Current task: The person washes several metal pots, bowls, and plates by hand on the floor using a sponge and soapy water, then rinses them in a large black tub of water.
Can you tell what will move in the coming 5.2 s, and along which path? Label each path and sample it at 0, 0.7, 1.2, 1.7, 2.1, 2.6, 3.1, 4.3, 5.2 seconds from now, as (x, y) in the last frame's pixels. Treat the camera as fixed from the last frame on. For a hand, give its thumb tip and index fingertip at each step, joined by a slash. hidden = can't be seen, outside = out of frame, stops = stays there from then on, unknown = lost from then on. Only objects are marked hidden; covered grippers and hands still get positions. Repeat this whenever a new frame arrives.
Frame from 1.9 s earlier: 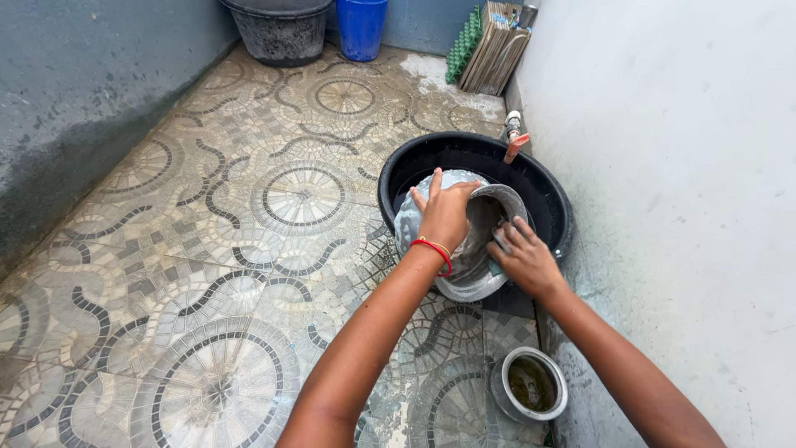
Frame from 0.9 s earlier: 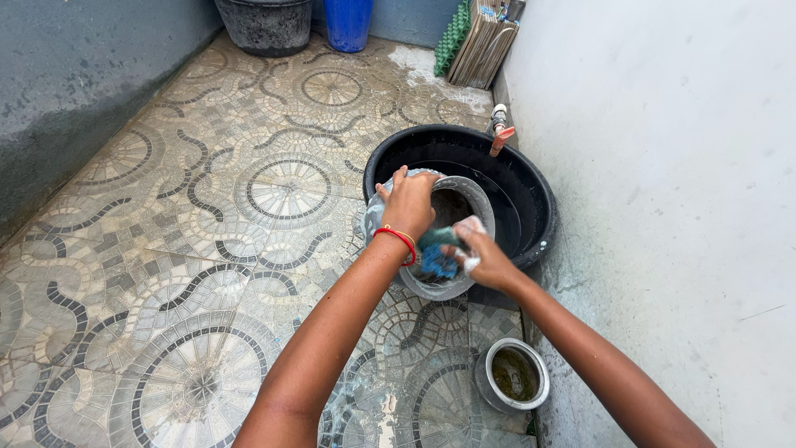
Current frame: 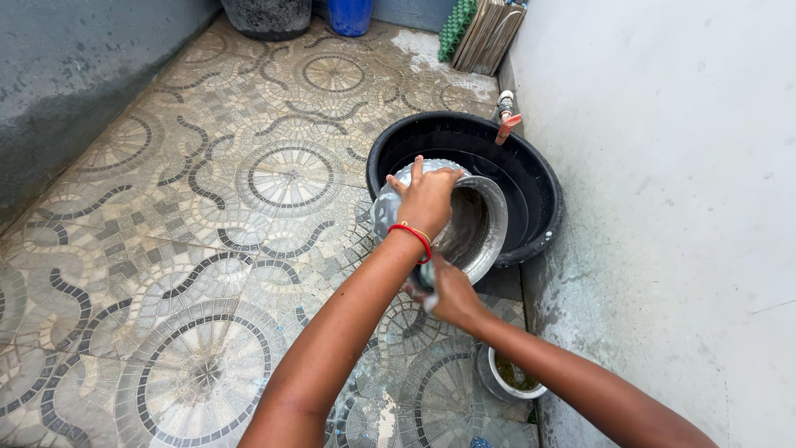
green and blue scrub sponge: (424, 276) (470, 245) (459, 265) (421, 278) (487, 279) (423, 293) (435, 291) (449, 242) (470, 217)
left hand: (436, 202)/(460, 173) (430, 200)/(446, 169) (426, 196)/(443, 168) (423, 197)/(442, 167) (437, 213)/(465, 177) (439, 210)/(460, 179) (459, 201)/(481, 182) (432, 216)/(456, 183) (460, 206)/(490, 186)
right hand: (411, 287)/(428, 246) (462, 237)/(467, 234) (460, 270)/(458, 249) (402, 308)/(424, 242) (491, 299)/(469, 261) (422, 294)/(418, 268) (419, 288)/(421, 261) (470, 271)/(453, 250) (414, 294)/(413, 264)

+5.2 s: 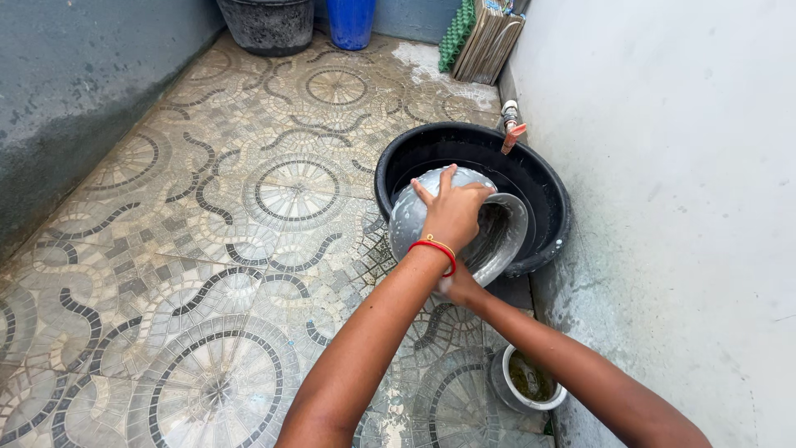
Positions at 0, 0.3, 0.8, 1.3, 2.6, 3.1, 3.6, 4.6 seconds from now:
large round aluminium pot: (460, 229) (453, 231) (457, 227) (447, 209) (437, 242) (447, 237) (448, 247) (452, 243)
green and blue scrub sponge: (474, 225) (480, 216) (494, 221) (449, 258) (418, 296) (419, 281) (428, 262) (443, 215)
left hand: (464, 215)/(493, 194) (454, 214)/(483, 190) (450, 213)/(481, 184) (417, 199)/(417, 164) (427, 215)/(445, 187) (424, 221)/(441, 185) (415, 218)/(438, 186) (421, 219)/(443, 181)
right hand: (421, 304)/(419, 273) (471, 265)/(472, 234) (481, 262)/(481, 241) (450, 268)/(444, 240) (411, 307)/(407, 285) (407, 302)/(395, 260) (437, 291)/(430, 281) (431, 239)/(433, 234)

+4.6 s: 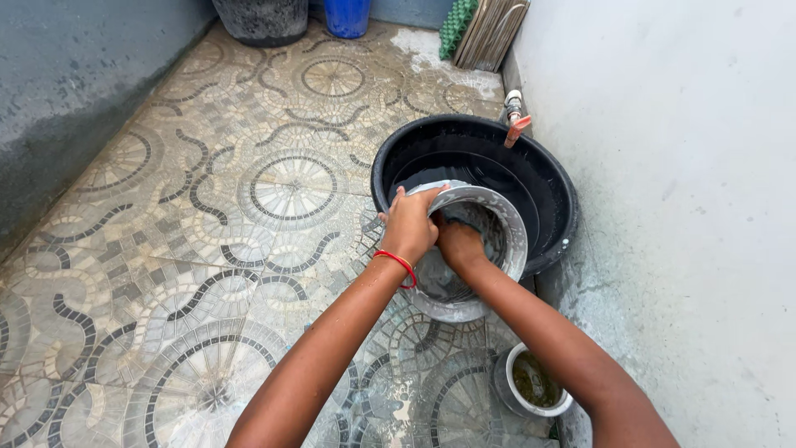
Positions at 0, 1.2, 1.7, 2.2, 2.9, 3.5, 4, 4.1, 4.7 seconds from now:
large round aluminium pot: (455, 251) (464, 254) (463, 255) (472, 261) (474, 254) (470, 253) (469, 246) (478, 244) (479, 250)
green and blue scrub sponge: (448, 218) hidden (465, 218) hidden hidden (470, 211) hidden hidden hidden
left hand: (421, 226)/(445, 186) (426, 218)/(441, 190) (426, 223)/(441, 190) (433, 230)/(452, 192) (438, 225)/(455, 185) (433, 224)/(450, 185) (436, 225)/(449, 186) stops
right hand: (436, 243)/(438, 237) (433, 281)/(425, 273) (445, 237)/(447, 241) (438, 256)/(429, 248) (429, 275)/(427, 269) (446, 233)/(448, 226) (451, 241)/(452, 231) (455, 233)/(457, 227) (427, 250)/(430, 232)

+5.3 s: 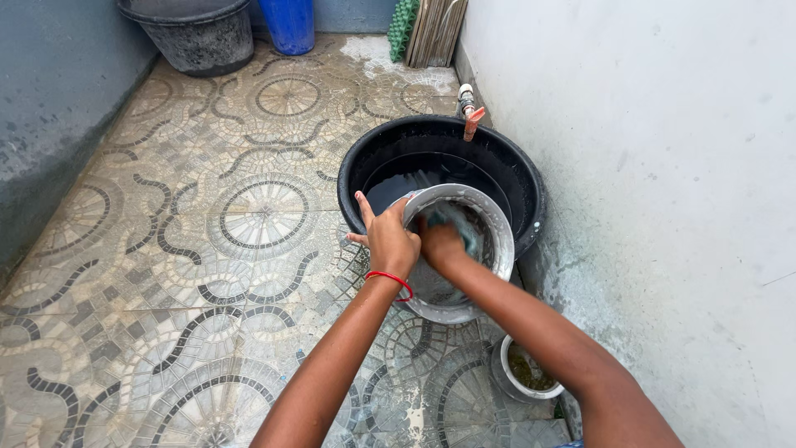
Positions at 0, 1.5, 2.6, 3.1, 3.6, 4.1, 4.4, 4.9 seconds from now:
left hand: (402, 237)/(412, 196) (406, 239)/(415, 194) (408, 236)/(419, 193) (410, 240)/(424, 195) (410, 235)/(420, 190) (414, 232)/(426, 191) stops
right hand: (420, 245)/(423, 239) (403, 247)/(399, 244) (441, 241)/(441, 241) (404, 247)/(402, 241) (414, 269)/(415, 256) (416, 242)/(419, 226) (412, 248)/(416, 237) (422, 245)/(425, 232)

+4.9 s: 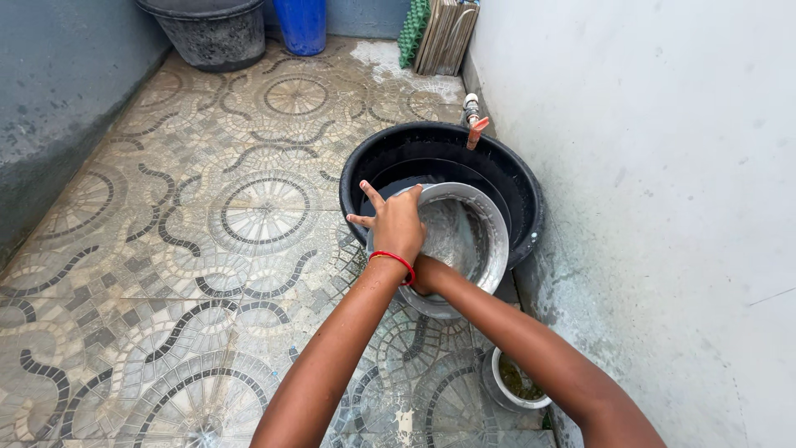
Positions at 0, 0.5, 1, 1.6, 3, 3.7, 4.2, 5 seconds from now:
large round aluminium pot: (442, 250) (441, 247) (440, 248) (440, 249) (443, 266) (380, 276) (232, 284) (261, 294)
green and blue scrub sponge: hidden (450, 215) hidden hidden hidden (388, 311) (296, 396) (296, 396)
wide black plastic tub: (443, 200) (443, 200) (443, 200) (443, 200) (443, 200) (443, 200) (443, 200) (455, 230)
left hand: (413, 224)/(421, 185) (410, 221)/(423, 183) (414, 223)/(428, 184) (414, 222)/(428, 188) (408, 238)/(436, 205) (360, 249)/(377, 226) (224, 234)/(231, 232) (254, 250)/(246, 232)
right hand: (415, 241)/(418, 228) (429, 243)/(435, 229) (413, 250)/(418, 239) (415, 246)/(420, 223) (408, 274)/(400, 259) (381, 309)/(367, 294) (328, 359)/(336, 322) (457, 296)/(456, 290)

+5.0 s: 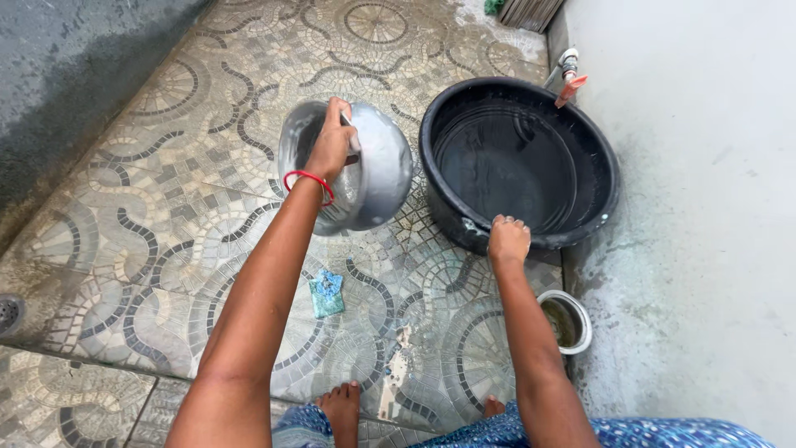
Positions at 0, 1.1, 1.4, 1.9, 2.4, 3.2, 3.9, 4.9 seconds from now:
large round aluminium pot: (347, 167) (367, 196) (372, 202) (376, 211) (368, 205) (366, 216) (377, 225) (367, 233)
green and blue scrub sponge: (327, 294) (327, 294) (327, 294) (327, 294) (327, 294) (327, 294) (327, 294) (334, 277)
left hand: (351, 126)/(349, 109) (357, 206)/(359, 191) (365, 197)/(363, 193) (369, 210)/(361, 219) (376, 199)/(374, 194) (367, 246)/(367, 214) (377, 268)/(383, 252) (334, 276)/(307, 257)
right hand: (500, 227)/(501, 222) (475, 213)/(468, 221) (383, 154)/(374, 162) (521, 216)/(532, 226) (387, 151)/(375, 159) (424, 166)/(422, 171) (484, 229)/(490, 245) (393, 211)/(393, 213)

